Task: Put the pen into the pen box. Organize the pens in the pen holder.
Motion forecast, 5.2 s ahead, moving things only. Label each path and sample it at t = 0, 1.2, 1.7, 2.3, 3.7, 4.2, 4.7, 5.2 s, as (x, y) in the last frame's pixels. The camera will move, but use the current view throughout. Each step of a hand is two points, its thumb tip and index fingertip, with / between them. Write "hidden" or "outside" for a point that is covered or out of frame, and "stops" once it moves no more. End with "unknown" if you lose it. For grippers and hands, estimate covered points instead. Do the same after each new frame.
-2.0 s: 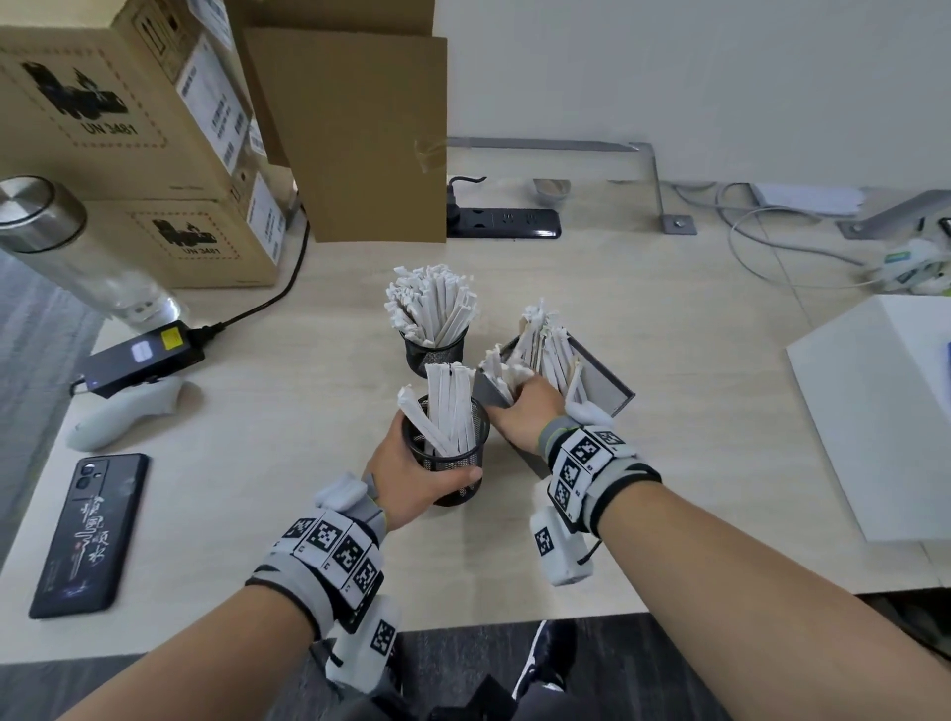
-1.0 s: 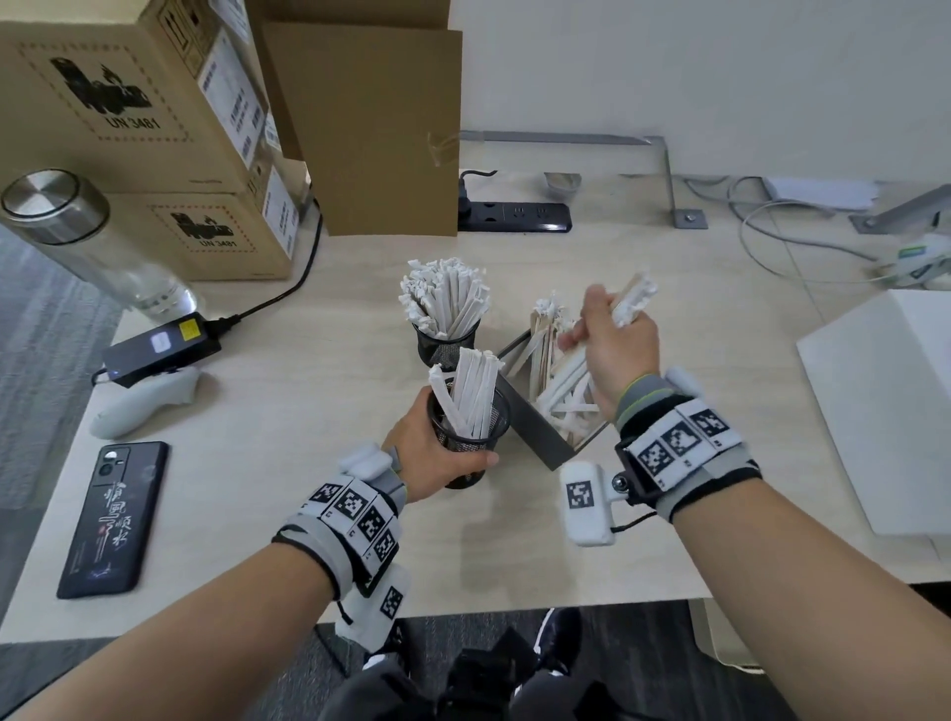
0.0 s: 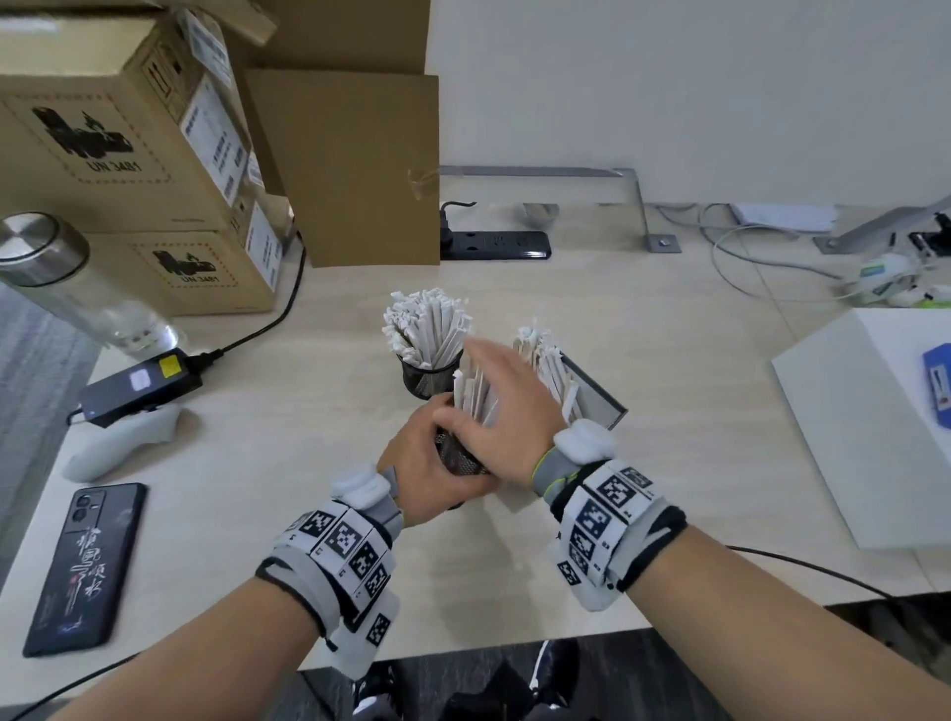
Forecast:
black mesh pen holder: (464, 449) (441, 459) (453, 454) (461, 455) (455, 454) (452, 457) (455, 458) (459, 454)
bunch of white paper-wrapped pens: hidden (529, 369) (536, 372) (508, 377) hidden hidden hidden hidden
bunch of white paper-wrapped pens: hidden hidden hidden hidden (519, 375) (532, 382) (574, 338) (492, 397)
left hand: (497, 479)/(472, 423) (472, 476)/(433, 413) (483, 470)/(445, 409) (494, 469)/(452, 406) (484, 478)/(441, 412) (480, 478)/(441, 416) (484, 478)/(445, 411) (494, 470)/(458, 401)
right hand: (440, 403)/(465, 340) (517, 408)/(539, 397) (533, 371)/(531, 396) (486, 336)/(485, 344) (502, 398)/(514, 391) (527, 405)/(525, 418) (577, 303)/(570, 307) (473, 364)/(486, 330)

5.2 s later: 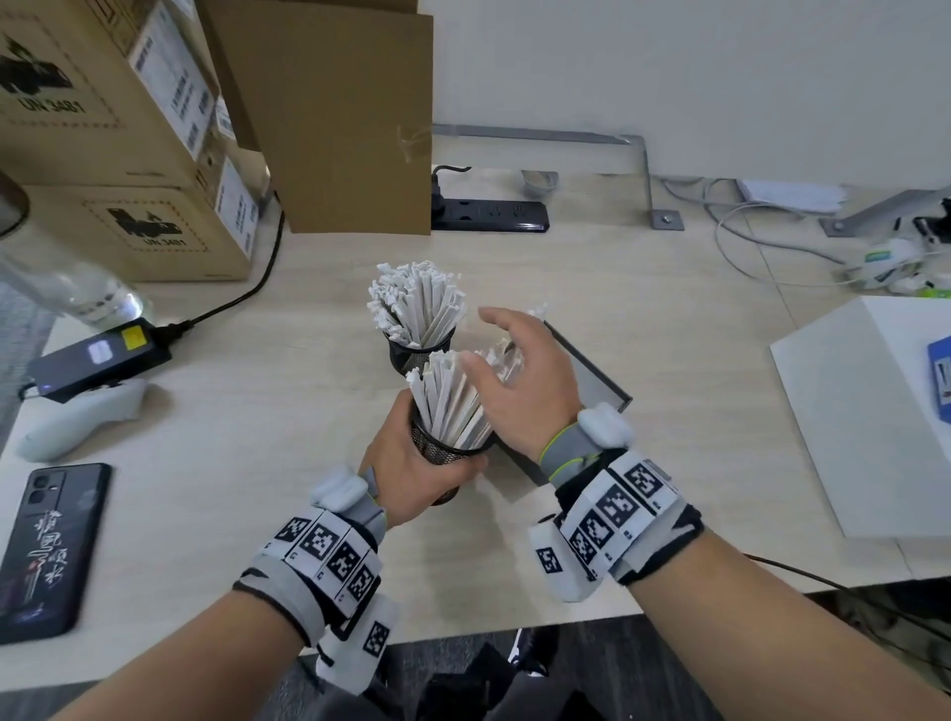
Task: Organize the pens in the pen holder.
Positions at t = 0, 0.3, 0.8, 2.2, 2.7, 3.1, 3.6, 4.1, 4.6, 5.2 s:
black mesh pen holder: (446, 444) (433, 448) (419, 446) (445, 440) (425, 460) (426, 456) (425, 461) (437, 455) (415, 448) (398, 445)
bunch of white paper-wrapped pens: hidden (527, 342) (528, 357) (572, 357) (534, 379) (541, 382) (528, 396) (526, 346) (410, 400) hidden
left hand: (483, 463)/(446, 388) (470, 462)/(436, 401) (456, 456)/(406, 389) (481, 448)/(432, 379) (459, 469)/(412, 403) (458, 467)/(411, 402) (459, 471)/(410, 405) (471, 470)/(422, 402) (454, 464)/(413, 404) (443, 469)/(401, 417)
right hand: (464, 350)/(478, 313) (438, 390)/(449, 343) (504, 365)/(526, 364) (566, 304)/(545, 330) (500, 396)/(505, 400) (512, 381)/(508, 395) (506, 379)/(508, 401) (521, 257)/(513, 312) (418, 372)/(410, 375) (404, 395)/(427, 345)

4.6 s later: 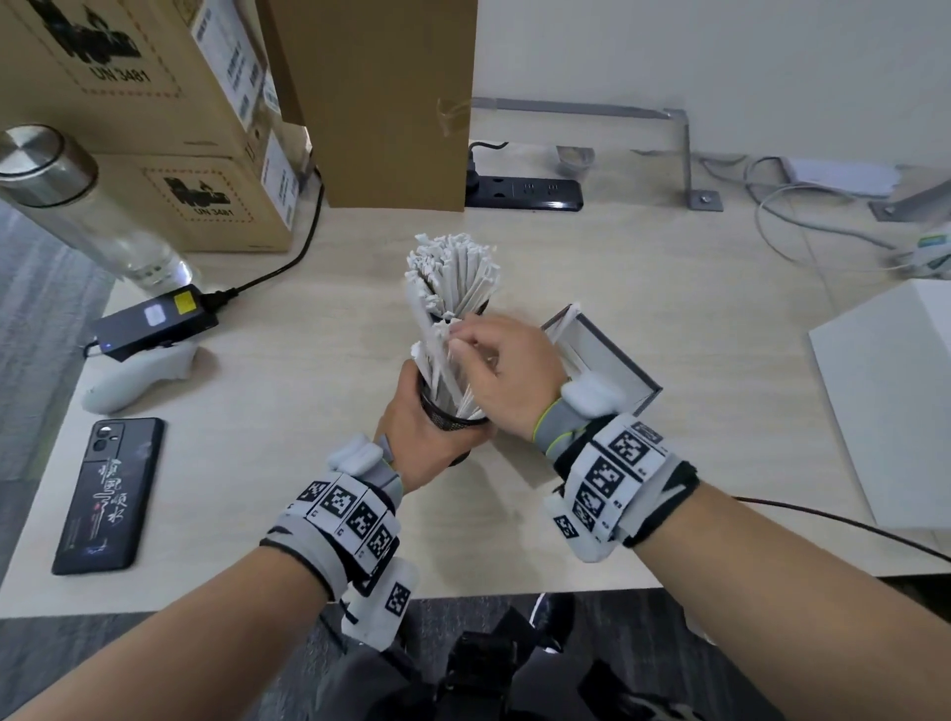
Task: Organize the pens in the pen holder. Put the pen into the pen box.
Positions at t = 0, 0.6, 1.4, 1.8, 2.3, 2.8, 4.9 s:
black mesh pen holder: (450, 412) (434, 408) (444, 412) (426, 408) stops
small bunch of white paper-wrapped pens: hidden hidden hidden hidden (555, 335) (552, 356) hidden
left hand: (487, 429)/(449, 370) (476, 434)/(437, 382) (481, 432)/(435, 368) (462, 417)/(411, 375) (472, 420)/(418, 377) (470, 418)/(416, 374) (473, 419)/(421, 368)
right hand: (457, 336)/(449, 339) (443, 358)/(464, 313) (458, 306)/(454, 314) (471, 341)/(491, 303) (532, 323)/(535, 337) (534, 362)/(569, 376) unknown

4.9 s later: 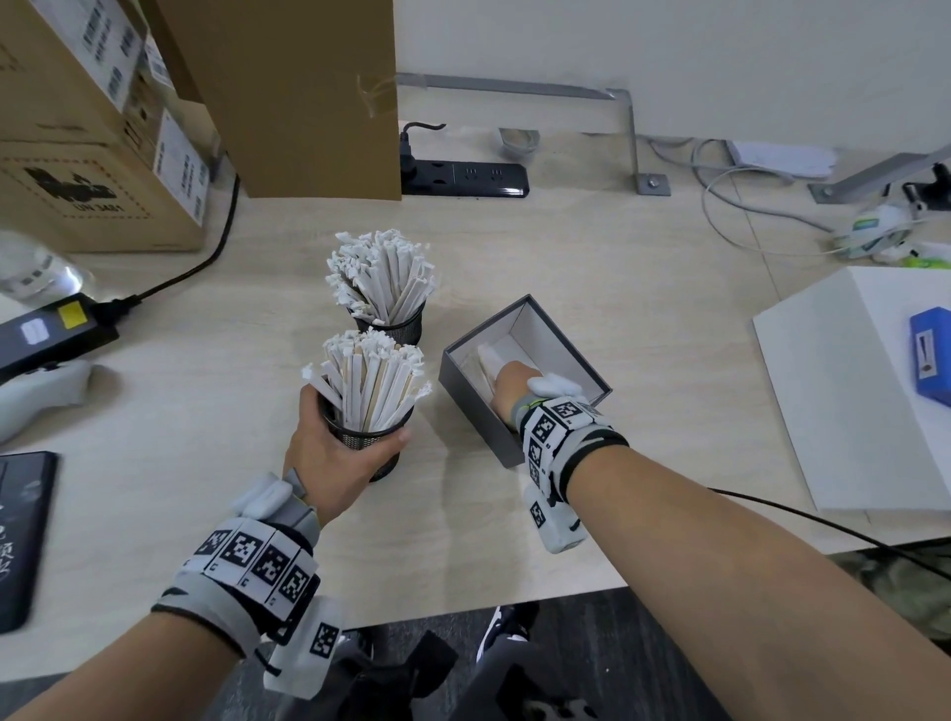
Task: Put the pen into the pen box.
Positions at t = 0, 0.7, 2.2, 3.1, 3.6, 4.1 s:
black mesh pen holder: (366, 428) (372, 435) (321, 403) (284, 307) (293, 306) (299, 305)
black mesh pen holder: (389, 321) (389, 321) (389, 321) (376, 316) (384, 296) (390, 302)
gray open pen box: (523, 376) (523, 376) (514, 380) (539, 309) (539, 309) (542, 322)
left hand: (410, 435)/(351, 382) (416, 444)/(361, 392) (370, 406)/(304, 363) (322, 311)/(262, 279) (312, 319)/(249, 277) (312, 294)/(246, 236)

